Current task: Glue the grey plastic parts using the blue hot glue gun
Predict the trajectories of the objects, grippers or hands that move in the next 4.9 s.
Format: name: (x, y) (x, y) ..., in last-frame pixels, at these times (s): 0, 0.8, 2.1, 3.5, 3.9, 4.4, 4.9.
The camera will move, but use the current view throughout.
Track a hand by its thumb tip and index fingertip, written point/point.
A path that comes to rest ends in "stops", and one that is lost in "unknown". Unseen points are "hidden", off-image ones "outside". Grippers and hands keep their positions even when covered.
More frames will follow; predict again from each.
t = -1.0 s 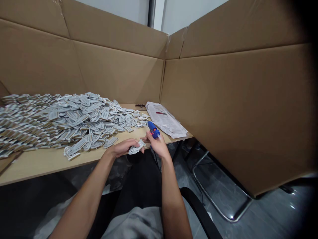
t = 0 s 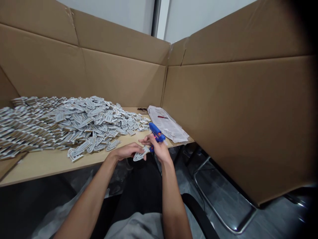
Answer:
blue hot glue gun: (157, 132) (162, 135) (164, 134) (151, 129) (147, 131) (144, 134) (143, 133)
flat grey plastic part: (141, 154) (92, 116) hidden hidden hidden hidden hidden
left hand: (145, 152)/(145, 159) (89, 106)/(85, 105) (137, 120)/(136, 122) (138, 139)/(136, 137) (137, 139)/(134, 137) (138, 142)/(137, 137) (136, 145)/(139, 140)
right hand: (150, 134)/(146, 140) (155, 137)/(157, 141) (157, 137)/(160, 137) (144, 133)/(145, 133) (142, 134)/(142, 137) (140, 137)/(140, 137) (139, 137)/(140, 138)

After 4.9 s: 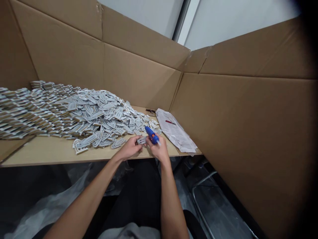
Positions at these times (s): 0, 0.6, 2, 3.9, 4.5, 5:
blue hot glue gun: (152, 135) (159, 133) (166, 134) (150, 143) (146, 143) (154, 136)
left hand: (142, 147)/(146, 142) (145, 141)/(145, 142) (144, 139)/(141, 136) unknown
right hand: (147, 139)/(147, 140) (151, 136)/(153, 136) (156, 137)/(158, 136) (143, 145)/(146, 150) (140, 147)/(143, 149) (148, 138)/(150, 141)

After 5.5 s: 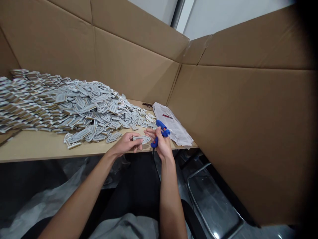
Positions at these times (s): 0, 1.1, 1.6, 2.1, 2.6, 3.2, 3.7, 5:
blue hot glue gun: (162, 129) (170, 131) (158, 133) (152, 136) (151, 136) (150, 136) (150, 136) (159, 130)
flat grey plastic part: (142, 139) (136, 132) (137, 135) (136, 136) (137, 137) (136, 137) (136, 137) (139, 147)
left hand: (145, 141)/(143, 144) (140, 132)/(135, 131) (139, 133)/(137, 134) (138, 134)/(137, 137) (138, 134)/(136, 140) (138, 134)/(134, 141) (138, 134)/(136, 140) (142, 146)/(140, 149)
right hand: (159, 126)/(153, 131) (180, 131)/(163, 138) (157, 134)/(152, 142) (147, 137)/(149, 144) (146, 138)/(149, 146) (145, 138)/(149, 145) (143, 140)/(147, 145) (152, 131)/(148, 135)

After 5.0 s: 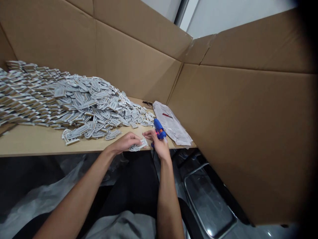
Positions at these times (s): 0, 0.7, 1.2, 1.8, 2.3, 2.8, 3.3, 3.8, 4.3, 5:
blue hot glue gun: (159, 129) (157, 131) (164, 128) (159, 130) (160, 130) (160, 129) (165, 130) (162, 138) (156, 140) (155, 140)
flat grey plastic part: (139, 145) (140, 144) (139, 146) (140, 147) (140, 144) (141, 147) (141, 145) (108, 104) hidden hidden
left hand: (142, 144)/(139, 147) (143, 143)/(144, 145) (144, 145)/(142, 146) (145, 147)/(143, 152) (144, 144)/(146, 145) (146, 147)/(141, 153) (147, 143)/(143, 148) (110, 100)/(104, 104) (94, 69)/(91, 73) (108, 127)/(76, 116)
right hand: (153, 130)/(148, 133) (151, 132)/(151, 137) (158, 129)/(152, 137) (152, 131)/(151, 135) (153, 131)/(150, 142) (153, 130)/(149, 138) (161, 131)/(156, 142) (156, 141)/(154, 143) (150, 144)/(150, 146) (150, 144)/(150, 146)

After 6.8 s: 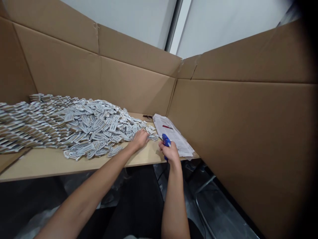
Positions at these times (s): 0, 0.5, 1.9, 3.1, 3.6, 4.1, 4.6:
blue hot glue gun: (166, 141) (169, 144) (152, 148) (153, 147) (165, 146) (170, 145) (167, 145)
flat grey plastic part: hidden (146, 136) (142, 152) (141, 147) stops
right hand: (159, 144)/(159, 146) (162, 144)/(161, 146) (147, 151)/(146, 149) (146, 148)/(148, 148) (155, 147)/(156, 146) (161, 145)/(161, 142) (162, 143)/(157, 143)

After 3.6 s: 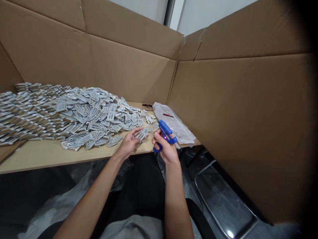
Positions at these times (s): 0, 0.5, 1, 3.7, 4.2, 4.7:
left hand: (144, 140)/(144, 129) (146, 139)/(146, 131) (146, 138)/(145, 131) (145, 136)/(144, 134) (140, 131)/(139, 132) (147, 136)/(142, 133)
right hand: (155, 133)/(157, 133) (162, 131)/(162, 128) (163, 129)/(158, 130) unknown

